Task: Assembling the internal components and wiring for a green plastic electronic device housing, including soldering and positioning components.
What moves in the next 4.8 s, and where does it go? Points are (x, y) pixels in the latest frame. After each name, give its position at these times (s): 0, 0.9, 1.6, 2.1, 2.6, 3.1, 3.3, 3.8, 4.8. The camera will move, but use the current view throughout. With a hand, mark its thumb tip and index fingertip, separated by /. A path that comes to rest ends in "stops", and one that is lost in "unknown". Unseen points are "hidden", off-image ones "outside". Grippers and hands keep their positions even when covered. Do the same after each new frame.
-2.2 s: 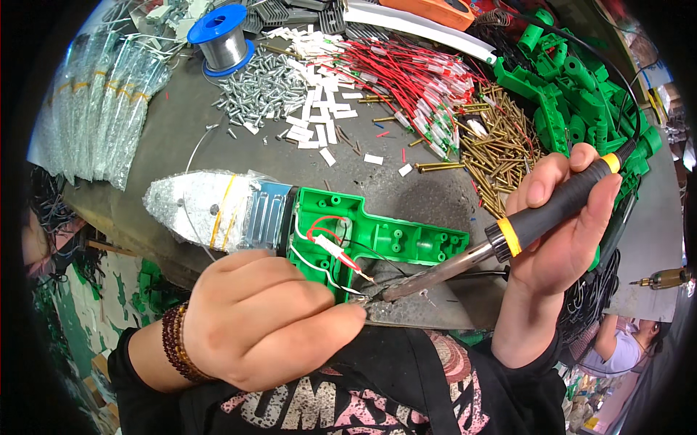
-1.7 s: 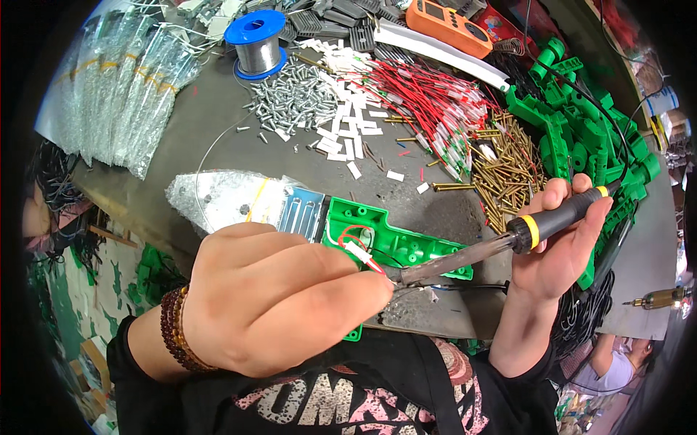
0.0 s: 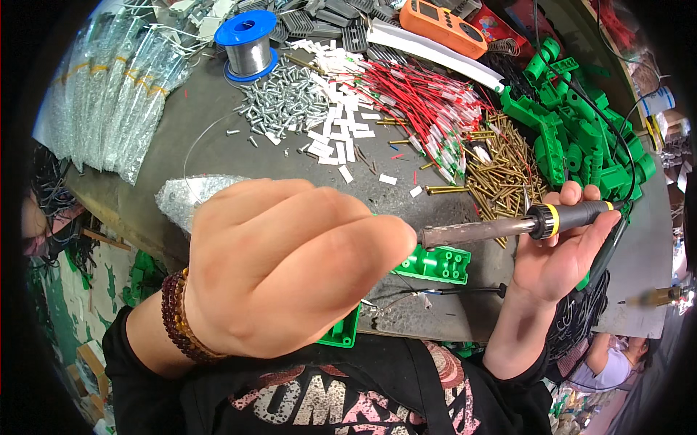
black and yellow soldering iron: (542, 222) (568, 62) (524, 55) stops
blue solder spool: (248, 47) (248, 47) (257, 46) (233, 54) (233, 40) (230, 34) stops
green housing with bubble-wrapped plate: (419, 262) (419, 262) (419, 262) (419, 262) (419, 262) (419, 262) (357, 245) (352, 238) (350, 235)
strand of solder wire: (187, 156) hidden (393, 165) (478, 151) (543, 144) (540, 152) stops
black power cord: (485, 289) (485, 289) (485, 289) (485, 289) (485, 289) (446, 286) (504, 290) (536, 291) (527, 285)
left hand: (350, 245)/(386, 238) (245, 58)/(277, 4) (251, 65)/(252, 29) (239, 66)/(220, 49) (223, 66)/(218, 40) (285, 128)/(281, 99) (332, 312)/(357, 306) (330, 298)/(339, 296) (338, 301)/(344, 295)
right hand: (620, 219)/(593, 185) (570, 66)/(574, 64) (426, 167)/(423, 156) (439, 150)/(439, 147) (552, 178)/(550, 176) (477, 292)/(486, 276) (413, 316)/(429, 296) (430, 299)/(441, 284) (403, 300)/(409, 290)

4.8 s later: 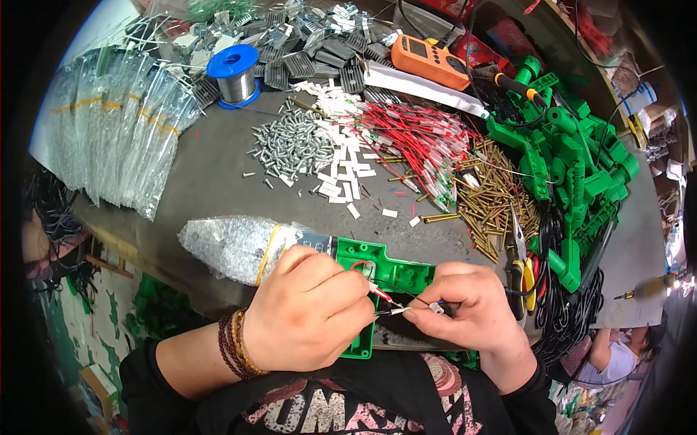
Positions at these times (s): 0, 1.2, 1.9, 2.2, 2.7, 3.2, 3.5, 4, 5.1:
green housing with bubble-wrapped plate: (362, 264) (362, 263) (368, 269) (371, 272) (364, 269) (357, 257) (349, 249) (351, 271) (346, 250)
black power cord: (517, 294) (518, 298) (494, 266) (484, 253) (468, 234) (486, 275) stops
left hand: (352, 321)/(359, 315) (356, 313)/(355, 307) (358, 309)/(359, 302) (353, 298)/(350, 288) (347, 292)/(351, 279) (315, 304)/(365, 273) (315, 293)/(360, 261) (281, 96)/(289, 79) (330, 337)/(323, 288)
right hand: (408, 316)/(413, 307) (413, 303)/(420, 295) (449, 267)/(452, 253) (449, 279)/(461, 259) (463, 266)/(466, 257) (348, 307)/(337, 287) (347, 298)/(350, 291) (363, 368)/(349, 361) (358, 340)/(350, 335)

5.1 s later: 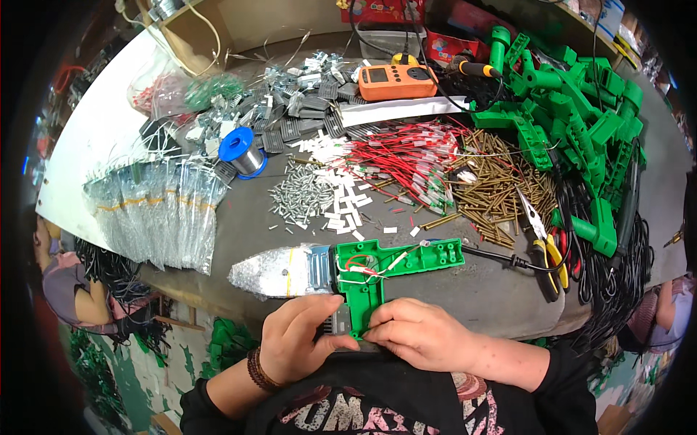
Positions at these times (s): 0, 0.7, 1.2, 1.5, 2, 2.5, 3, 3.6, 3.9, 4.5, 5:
green housing with bubble-wrapped plate: (358, 268) (367, 262) (366, 259) (339, 260) (357, 272) stops
metal switch with white lead: hidden hidden hidden hidden hidden hidden (295, 131) (402, 298) (468, 394) hidden hidden
left hand: (358, 342)/(337, 300) (346, 349)/(338, 305) (367, 350)/(356, 298) (446, 317)/(435, 236) (326, 106)/(321, 92) (288, 33)/(276, 49) (244, 33)/(238, 57) (231, 267)/(232, 264) (340, 368)/(335, 363) (355, 260)/(351, 259) (336, 292)/(332, 264)
right hand: (384, 343)/(372, 337) (387, 344)/(368, 339) (387, 350)/(373, 340) (392, 353)/(382, 341) (400, 336)/(388, 326) (409, 329)/(398, 320) (441, 299)/(427, 285) (440, 305)/(407, 277) (465, 379)/(408, 363) (498, 318)/(458, 305) (471, 306)/(439, 295)

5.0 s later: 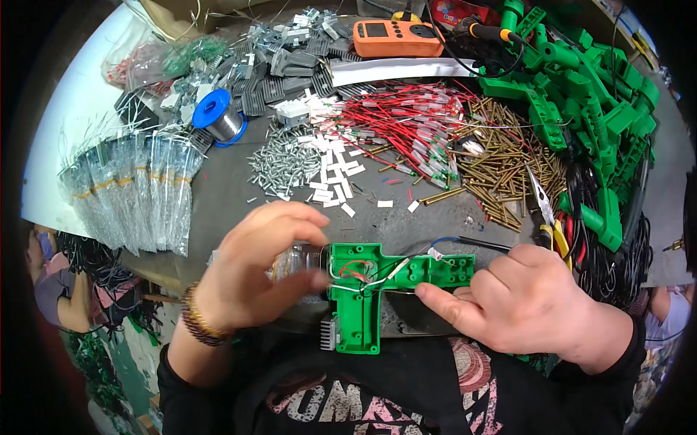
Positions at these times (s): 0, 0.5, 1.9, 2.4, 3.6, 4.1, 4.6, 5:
green housing with bubble-wrapped plate: (355, 270) (356, 270) (362, 270) (361, 267) (365, 254) (359, 252) stops
metal switch with white lead: hidden hidden hidden hidden hidden (442, 301) (422, 304) (376, 299)
left hand: (322, 279)/(317, 248) (318, 309)/(294, 277) (328, 307)/(302, 282) (330, 307)/(306, 279) (325, 292)/(346, 270) (369, 326)/(370, 305) (368, 343)/(358, 314) (365, 346)/(352, 314)
right hand: (473, 299)/(440, 285) (471, 279)/(437, 274) (403, 319)/(390, 298) (395, 312)/(374, 285) (414, 343)/(404, 325) (422, 324)/(440, 289) (424, 335)/(423, 309) (388, 325)/(391, 312)

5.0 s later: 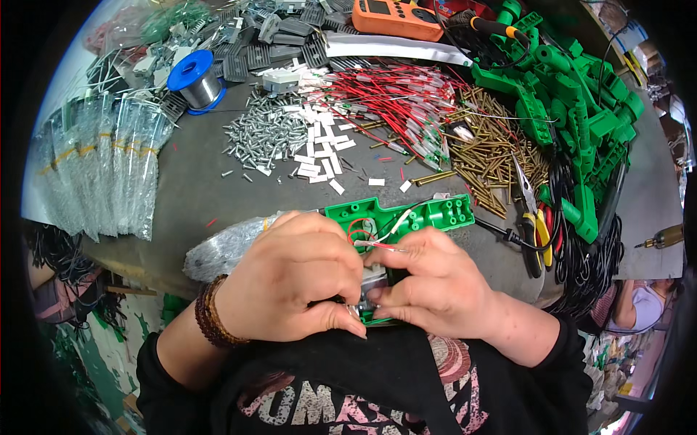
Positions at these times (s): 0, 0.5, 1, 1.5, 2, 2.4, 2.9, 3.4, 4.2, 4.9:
black and yellow soldering iron: (481, 25) (481, 25) (481, 25) (481, 25) (481, 25) (481, 25) (481, 25) (481, 25) (481, 25) (558, 183)
strand of solder wire: (510, 119) (510, 119) (510, 119) (485, 104) (496, 70) (499, 117) (346, 132) (169, 191) (155, 192) (172, 170)
metal switch with white lead: (280, 80) (280, 80) (280, 80) (252, 74) (230, 70) (314, 69) stops
left hand: (362, 337)/(346, 302) (360, 331)/(349, 295) (336, 187)/(328, 161) (354, 79)/(346, 72) outside (380, 93)/(387, 86) (327, 215)/(328, 182) (288, 248)/(306, 225) (285, 275)/(302, 260) (295, 267)/(306, 258)
right hand: (381, 313)/(386, 299) (386, 308)/(387, 297) (419, 306)/(417, 289) (505, 118)/(503, 109) (528, 109)/(530, 106) (538, 138)/(546, 128) (547, 142)/(465, 110) (619, 173)/(515, 98) (556, 91)/(556, 59) (591, 148)/(569, 130)

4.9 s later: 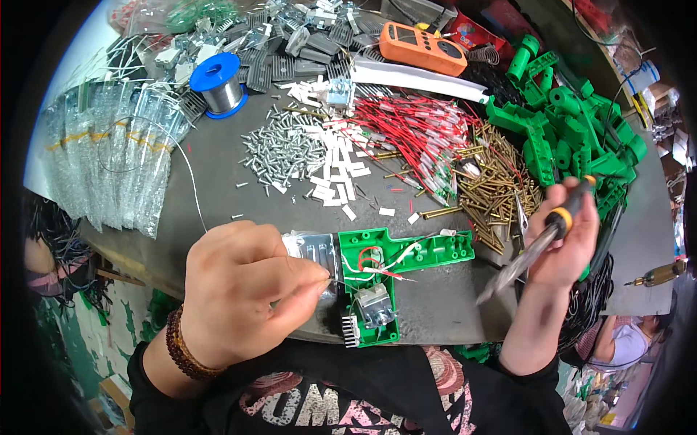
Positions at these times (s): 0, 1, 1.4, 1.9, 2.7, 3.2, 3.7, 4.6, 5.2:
black and yellow soldering iron: (555, 225) (485, 234) (486, 233) (487, 234) (488, 236) stops
strand of solder wire: (192, 177) (200, 173) (203, 173) (205, 169) (193, 188) (194, 181) (194, 189) (202, 186) (203, 183)
left hand: (303, 285)/(316, 279) (310, 290)/(326, 285) (310, 292)/(328, 285) (316, 292)/(330, 288) (373, 266)/(374, 253) (364, 279)/(372, 260) (361, 269)/(376, 240) (362, 275)/(374, 247) (359, 274)/(373, 255)
right hand: (590, 193)/(572, 175) (541, 207)/(518, 183) (543, 210)/(520, 182) unknown

